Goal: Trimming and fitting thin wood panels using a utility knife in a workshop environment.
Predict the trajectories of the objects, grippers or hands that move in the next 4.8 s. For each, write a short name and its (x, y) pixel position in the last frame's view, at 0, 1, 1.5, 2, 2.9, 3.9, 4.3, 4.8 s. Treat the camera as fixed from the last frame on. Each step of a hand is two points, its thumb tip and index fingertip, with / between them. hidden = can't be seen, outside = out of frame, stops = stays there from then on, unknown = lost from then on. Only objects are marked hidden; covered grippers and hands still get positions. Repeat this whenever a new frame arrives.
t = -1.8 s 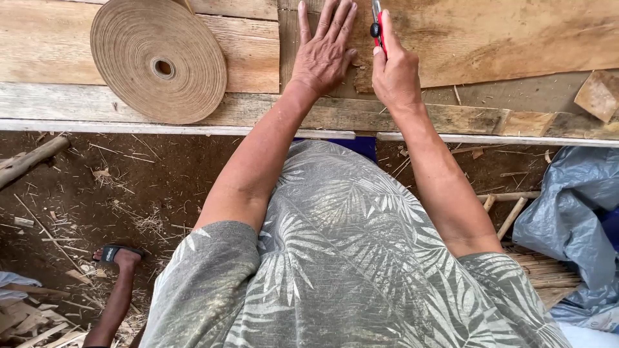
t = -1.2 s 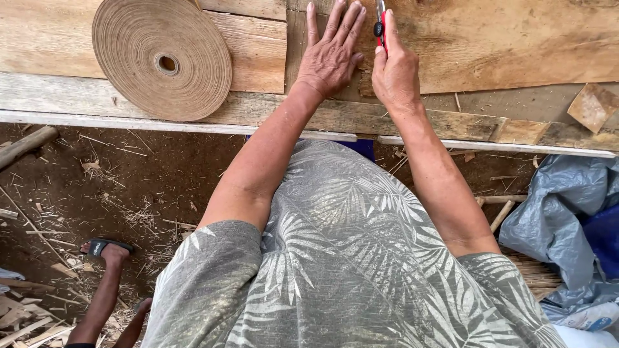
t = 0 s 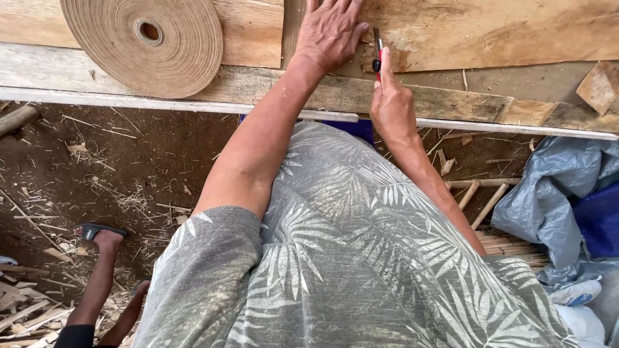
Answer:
red utility knife: (377, 60) (370, 88) (370, 91) (369, 102) (442, 64) (487, 71) (483, 60) (475, 59)
long orange-brown wood veneer panel: (493, 33) (493, 33) (493, 33) (493, 33) (493, 33) (539, 25) (497, 31) (497, 31)
left hand: (368, 23)/outside (375, 39)/(347, 23) unknown
right hand: (380, 81)/(391, 49) (367, 111)/(380, 84) (366, 113)/(379, 86) (367, 123)/(379, 96) (423, 70)/(430, 67) (471, 63)/(477, 65) (458, 57)/(471, 58) (449, 55)/(463, 53)

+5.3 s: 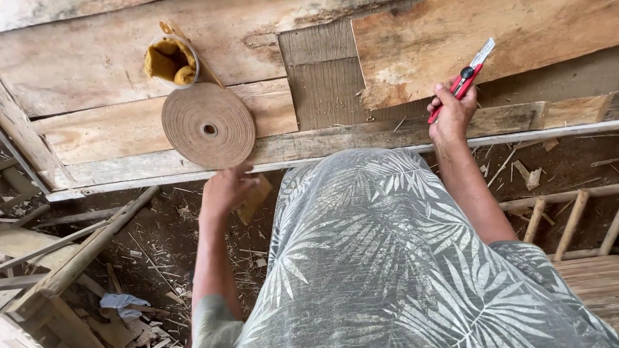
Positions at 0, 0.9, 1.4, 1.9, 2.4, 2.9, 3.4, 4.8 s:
red utility knife: (464, 79) (450, 86) (451, 84) (451, 83) (451, 81) (452, 84) (480, 88) (484, 94)
long orange-brown wood veneer panel: (493, 39) (493, 39) (493, 39) (493, 39) (493, 39) (468, 79) (477, 77) (477, 77)
left hand: (260, 183)/(255, 171) (358, 107)/(363, 118) (358, 94)/(358, 106) (342, 109)/(344, 116) (314, 158)/(311, 167) (369, 121)/(359, 122) (364, 114)/(360, 123) (348, 118)/(336, 121)
right hand: (439, 85)/(455, 77) (427, 92)/(441, 86) (426, 91)/(440, 86) (425, 90)/(440, 85) (426, 90)/(439, 81) (429, 91)/(442, 80) (466, 99)/(470, 97) (460, 103)/(467, 101)

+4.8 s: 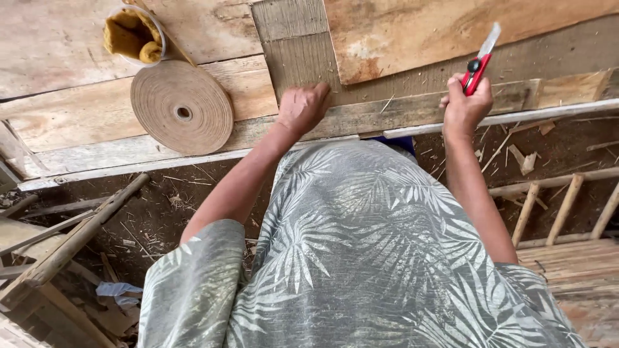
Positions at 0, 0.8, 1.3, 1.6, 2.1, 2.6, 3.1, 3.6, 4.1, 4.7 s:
red utility knife: (478, 68) (511, 55) (478, 70) (470, 80) (463, 82) (459, 85) (453, 86) (451, 94) (458, 98) outside
long orange-brown wood veneer panel: (474, 27) (507, 8) (449, 23) (447, 30) (436, 33) (431, 41) (439, 46) (451, 55) (433, 58) (450, 55)
left hand: (333, 98)/(321, 101) (338, 84)/(335, 90) (308, 81)/(305, 85) (302, 91)/(299, 93) (291, 88)/(288, 92) (269, 77)/(265, 63) (292, 81)/(270, 49) (293, 87)/(269, 48) (292, 86)/(267, 48) (293, 79)/(289, 44)
right hand: (452, 79)/(459, 76) (488, 46)/(497, 54) (455, 66)/(464, 66) (447, 78)/(457, 80) (437, 79)/(446, 83) (430, 84)/(437, 86) (425, 90)/(432, 88) (423, 94)/(429, 99) (437, 99)/(438, 104) (606, 81)/(618, 88)

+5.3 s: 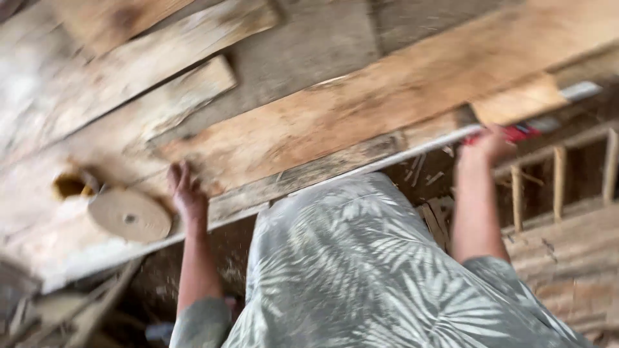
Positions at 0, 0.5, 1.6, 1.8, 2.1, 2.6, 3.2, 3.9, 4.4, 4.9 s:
red utility knife: (513, 132) (434, 70) (340, 62) (339, 63) (334, 65) (328, 74) (255, 155) (220, 157) (225, 154) (229, 152)
long orange-brown wood veneer panel: (382, 102) (382, 102) (382, 102) (382, 102) (382, 102) (382, 102) (382, 102) (382, 102) (372, 113) (364, 124)
left hand: (196, 185)/(185, 163) (195, 189)/(182, 167) (202, 182)/(176, 171) (203, 182)/(179, 171) (204, 183)/(184, 169) (196, 186)/(180, 172) (184, 182)/(173, 165) (190, 179)/(151, 150) (188, 183)/(151, 153) (188, 186)/(154, 157)
right hand: (486, 125)/(502, 133) (402, 62)/(408, 55) (336, 79)/(340, 76) (336, 80)/(339, 78) (332, 80)/(334, 79) (328, 89)/(332, 88) (255, 162)/(256, 162) (217, 159)/(216, 150) unknown

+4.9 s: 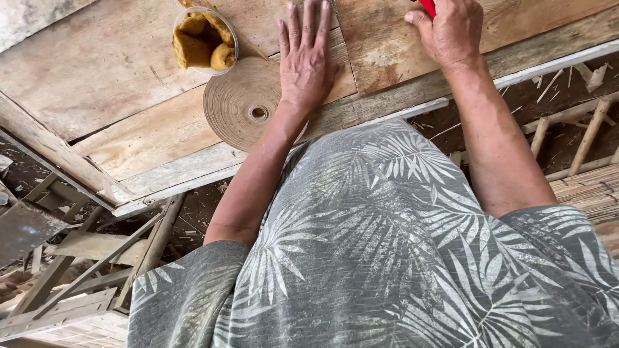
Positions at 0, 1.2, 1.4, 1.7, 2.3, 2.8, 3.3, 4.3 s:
red utility knife: (427, 6) (444, 59) (445, 58) (446, 52) (448, 50) (447, 45) (438, 47) (358, 35)
long orange-brown wood veneer panel: (493, 21) (483, 25) (483, 25) (483, 32) (485, 36) (479, 10) (483, 4) (470, 24)
left hand: (346, 65)/(324, 4) (356, 61)/outside (357, 59)/outside (355, 55)/outside (354, 50)/outside (344, 44)/outside (342, 45)/outside (346, 49)/outside
right hand: (403, 15)/(426, 0) (420, 69)/(444, 39) (419, 67)/(444, 38) (416, 64)/(446, 36) (417, 66)/(445, 41) (424, 58)/(450, 37) (425, 52)/(443, 37) (366, 55)/(364, 16)

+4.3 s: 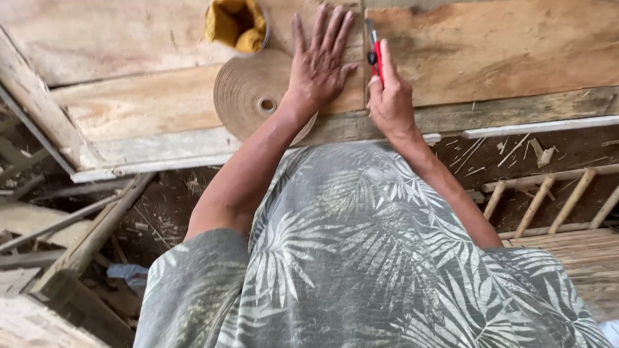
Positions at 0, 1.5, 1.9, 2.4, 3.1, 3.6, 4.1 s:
red utility knife: (375, 56) (372, 71) (377, 62) (368, 55) (367, 49) (364, 58) (370, 78)
right hand: (379, 76)/(386, 40) (375, 91)/(384, 62) (378, 84)/(391, 54) (368, 75)/(380, 42) (368, 71)/(378, 38) (366, 84)/(378, 50) (375, 94)/(383, 65)

